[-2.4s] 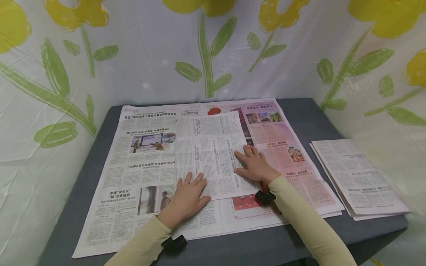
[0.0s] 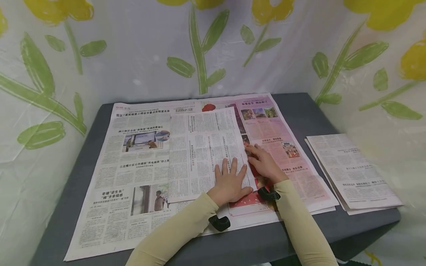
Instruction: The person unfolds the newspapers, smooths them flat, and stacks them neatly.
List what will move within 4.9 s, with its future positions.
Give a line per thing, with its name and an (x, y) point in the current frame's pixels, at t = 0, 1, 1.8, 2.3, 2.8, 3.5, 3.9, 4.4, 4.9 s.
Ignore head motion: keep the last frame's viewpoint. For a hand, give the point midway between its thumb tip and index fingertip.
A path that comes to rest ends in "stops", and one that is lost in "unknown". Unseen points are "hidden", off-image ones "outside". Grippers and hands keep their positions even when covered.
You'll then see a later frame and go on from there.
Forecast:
newspaper with orange full-page spread: hidden (206, 152) (186, 148) hidden hidden (185, 158) (189, 159) stops

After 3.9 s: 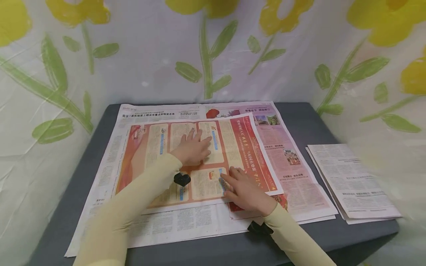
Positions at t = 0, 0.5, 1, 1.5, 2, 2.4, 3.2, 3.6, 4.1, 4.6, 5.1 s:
newspaper with orange full-page spread: (192, 160) (192, 161) (192, 163) (180, 182) (191, 178) (201, 178) (198, 165) stops
left hand: (207, 143) (209, 147) (205, 147) (191, 148) (184, 155) (186, 161) (185, 147) unknown
right hand: (218, 183) (207, 193) (207, 193) (219, 183) (224, 166) (224, 158) (219, 171) (215, 175) stops

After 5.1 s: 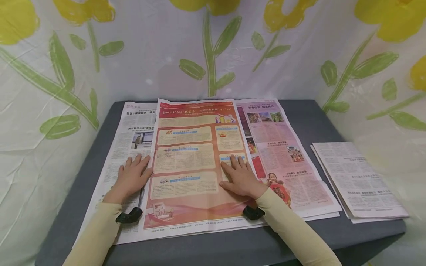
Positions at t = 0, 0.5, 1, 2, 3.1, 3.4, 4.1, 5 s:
newspaper with orange full-page spread: (200, 159) (200, 159) (201, 158) (201, 157) (228, 154) (238, 154) (246, 155) (247, 154)
left hand: (149, 162) (140, 181) (140, 181) (144, 182) unknown
right hand: (217, 172) (173, 187) (141, 204) (160, 176) (280, 129) (316, 135) (337, 156) (341, 166)

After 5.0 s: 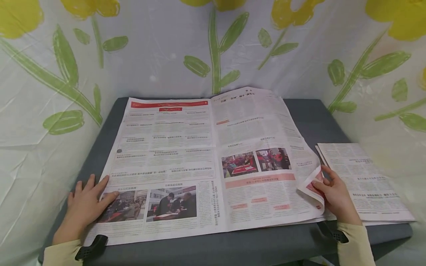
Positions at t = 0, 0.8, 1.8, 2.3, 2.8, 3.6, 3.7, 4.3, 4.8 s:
left hand: (110, 182) (112, 182) (113, 183) (113, 183) (130, 165) (171, 151) (168, 151) unknown
right hand: (311, 172) (318, 175) (338, 175) (341, 189) (337, 157) (248, 149) (252, 149) (277, 146) (277, 145)

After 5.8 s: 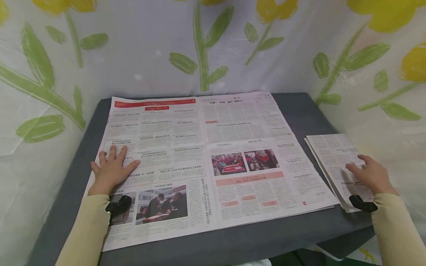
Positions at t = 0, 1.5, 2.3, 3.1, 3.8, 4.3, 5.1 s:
folded newspaper with red masthead: (345, 170) (346, 171) (322, 116) (206, 152) stops
right hand: (348, 160) (367, 173) (343, 116) (222, 152) (221, 150) (187, 172) (189, 171)

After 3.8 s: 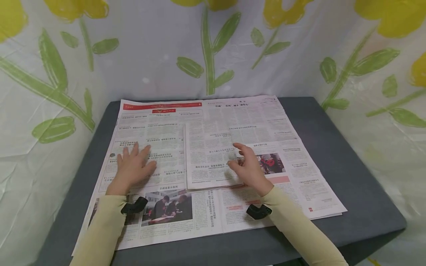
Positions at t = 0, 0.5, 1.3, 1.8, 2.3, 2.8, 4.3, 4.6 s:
folded newspaper with red masthead: (213, 155) (213, 155) (214, 155) (214, 153) (229, 148) (235, 152) stops
left hand: (150, 154) (183, 168) (183, 169) (183, 170) (183, 169) (183, 169) (193, 155) (209, 146)
right hand: (226, 153) (193, 174) (195, 173) (210, 158) (254, 153) (280, 155) (255, 167) (219, 188)

